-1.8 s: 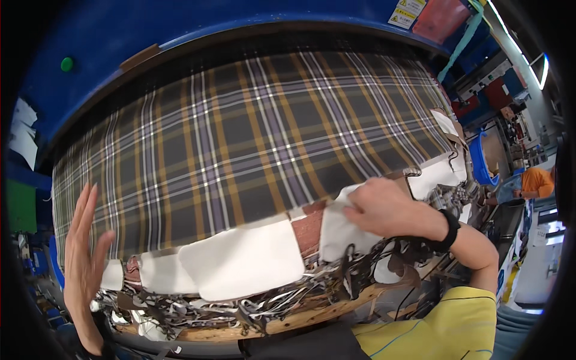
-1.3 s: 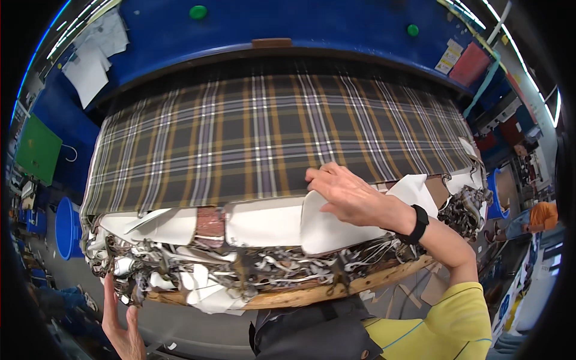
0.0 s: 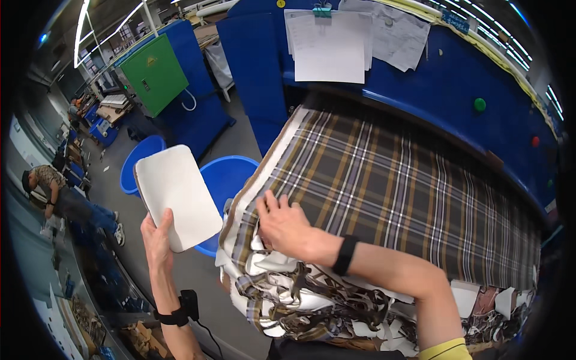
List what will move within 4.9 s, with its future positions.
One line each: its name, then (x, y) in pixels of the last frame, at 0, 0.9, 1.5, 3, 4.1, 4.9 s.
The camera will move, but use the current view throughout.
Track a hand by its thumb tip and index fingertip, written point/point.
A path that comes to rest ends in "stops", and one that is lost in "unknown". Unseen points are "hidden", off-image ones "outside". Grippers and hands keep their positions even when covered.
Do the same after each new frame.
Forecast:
plaid fabric sheet: (387, 198) (418, 201) (411, 208) (411, 208) (400, 204) (404, 214)
white rounded pad: hidden hidden (446, 283) (446, 283) (446, 283) (409, 250)
white pad with brown backing: (178, 198) (301, 162) hidden hidden hidden hidden
left hand: (169, 209)/(169, 203) (290, 158)/(292, 148) (253, 139)/(268, 159) (171, 162)/(177, 156) (253, 205)/(262, 184) (288, 218)/(305, 191)
right hand: (272, 231)/(266, 200) (312, 194)/(292, 154) (357, 251)/(358, 237) (269, 212)/(263, 183) (292, 208)/(291, 198) (416, 272)/(428, 267)

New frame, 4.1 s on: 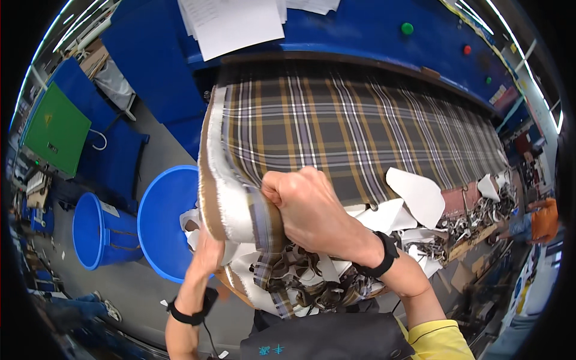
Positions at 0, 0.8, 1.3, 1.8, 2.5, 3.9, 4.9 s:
plaid fabric sheet: (360, 144) (388, 131) stops
white rounded pad: (416, 196) (400, 184) (419, 203) (422, 232) (421, 228) (421, 228) hidden
white rounded pad: (373, 216) (373, 216) (373, 216) (373, 216) (373, 216) (432, 207) (433, 217)
white and brown cut pieces: (489, 187) (489, 187) (489, 187) (489, 187) (489, 187) (489, 187) (491, 209)
left hand: (232, 216)/(225, 187) (273, 209)/(276, 173) (281, 206)/(295, 172) (287, 218)/(295, 181) (264, 128)/(259, 107) (395, 145)/(395, 119) (419, 176)/(420, 151)
right hand: (280, 200)/(273, 189) (406, 199)/(414, 191) (370, 214)/(367, 205) (436, 238)/(442, 236) (405, 203)/(405, 172) (477, 219)/(478, 216) (496, 218)/(495, 222)

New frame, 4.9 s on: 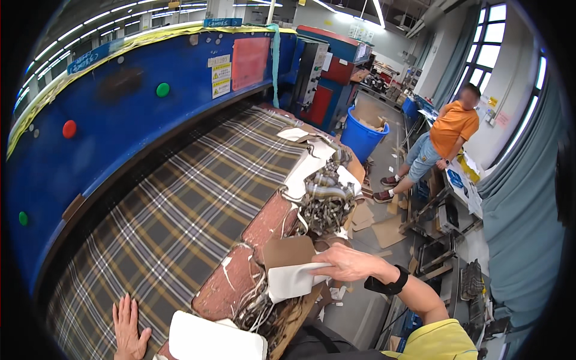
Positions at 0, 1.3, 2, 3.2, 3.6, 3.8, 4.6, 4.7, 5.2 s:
white and brown cut pieces: (292, 268) (279, 245) (279, 245) hidden hidden hidden hidden hidden hidden
white fabric piece: (307, 169) (294, 183) (305, 177) stops
left hand: (150, 329)/(133, 299) (252, 213)/(255, 193) (236, 204)/(221, 183) (208, 187)/(197, 166) (237, 238)/(231, 211) (237, 235)/(231, 211) (188, 224)/(178, 204) (188, 223)/(177, 203) (195, 218)/(180, 198)
right hand: (313, 272)/(321, 269) (300, 164)/(299, 162) (277, 163)/(265, 149) (288, 179)/(276, 169) (287, 181)/(276, 168) (284, 177)/(275, 166) (284, 174)/(276, 168) (283, 173)/(277, 168) (287, 167)/(282, 161)

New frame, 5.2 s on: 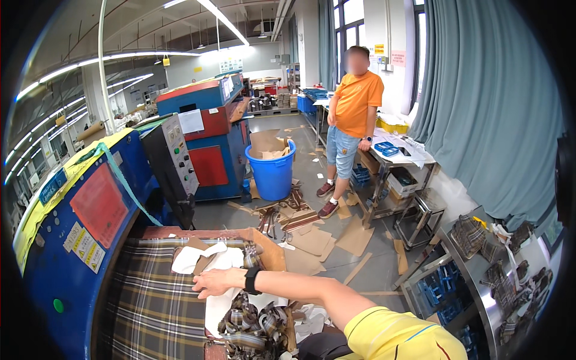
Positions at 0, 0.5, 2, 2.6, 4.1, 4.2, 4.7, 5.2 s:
left hand: outside outside (219, 356)/(189, 339) (216, 352)/(186, 335) unknown
right hand: (202, 298)/(195, 291) (229, 285)/(224, 274) (169, 254)/(173, 248) (170, 243)/(173, 236) unknown

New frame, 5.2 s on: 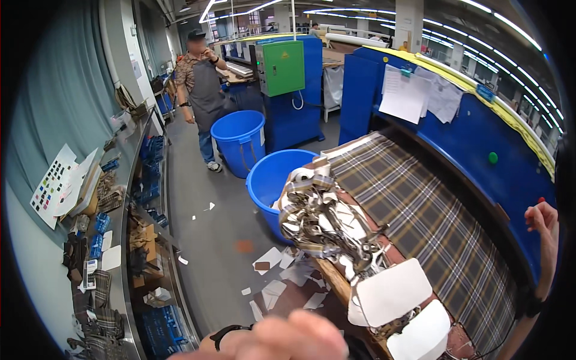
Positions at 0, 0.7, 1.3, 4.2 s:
blue cutting die: (485, 92) (485, 92) (488, 97) (450, 226)
left hand: outside/(138, 329) (355, 164)/(350, 135) (317, 192)/(317, 171) (324, 173)/(322, 153)
right hand: (537, 207)/(533, 217) (491, 135)/(489, 140) (491, 102)/(497, 96) (454, 250)/(450, 252)

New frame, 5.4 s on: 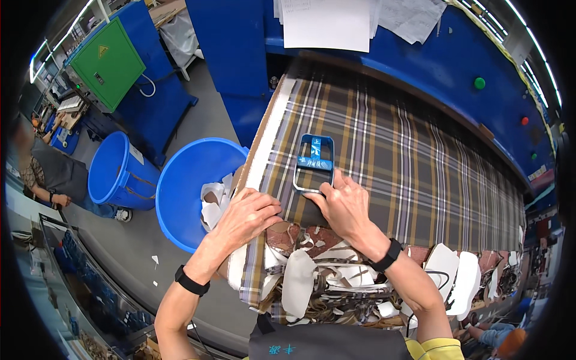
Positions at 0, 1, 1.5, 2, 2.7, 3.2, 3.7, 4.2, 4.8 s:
blue cutting die: (314, 164) (313, 164) (298, 185) (292, 187) (293, 191) (297, 195) (301, 193) (288, 189) (286, 152)
left hand: (277, 224)/(279, 208) (265, 210)/(250, 177) (266, 214)/(252, 176) (268, 218)/(271, 180) (268, 222)/(277, 202) (268, 226)/(278, 206) (270, 222)/(280, 205) (258, 223)/(270, 205) (259, 188)/(267, 163)
right hand: (310, 199)/(325, 182) (328, 168)/(337, 172) (318, 187)/(321, 188) (310, 189)/(312, 182) (293, 232)/(303, 219) (302, 233)/(307, 226) (308, 235)/(309, 226) (291, 233)/(293, 218) (507, 191)/(503, 190)

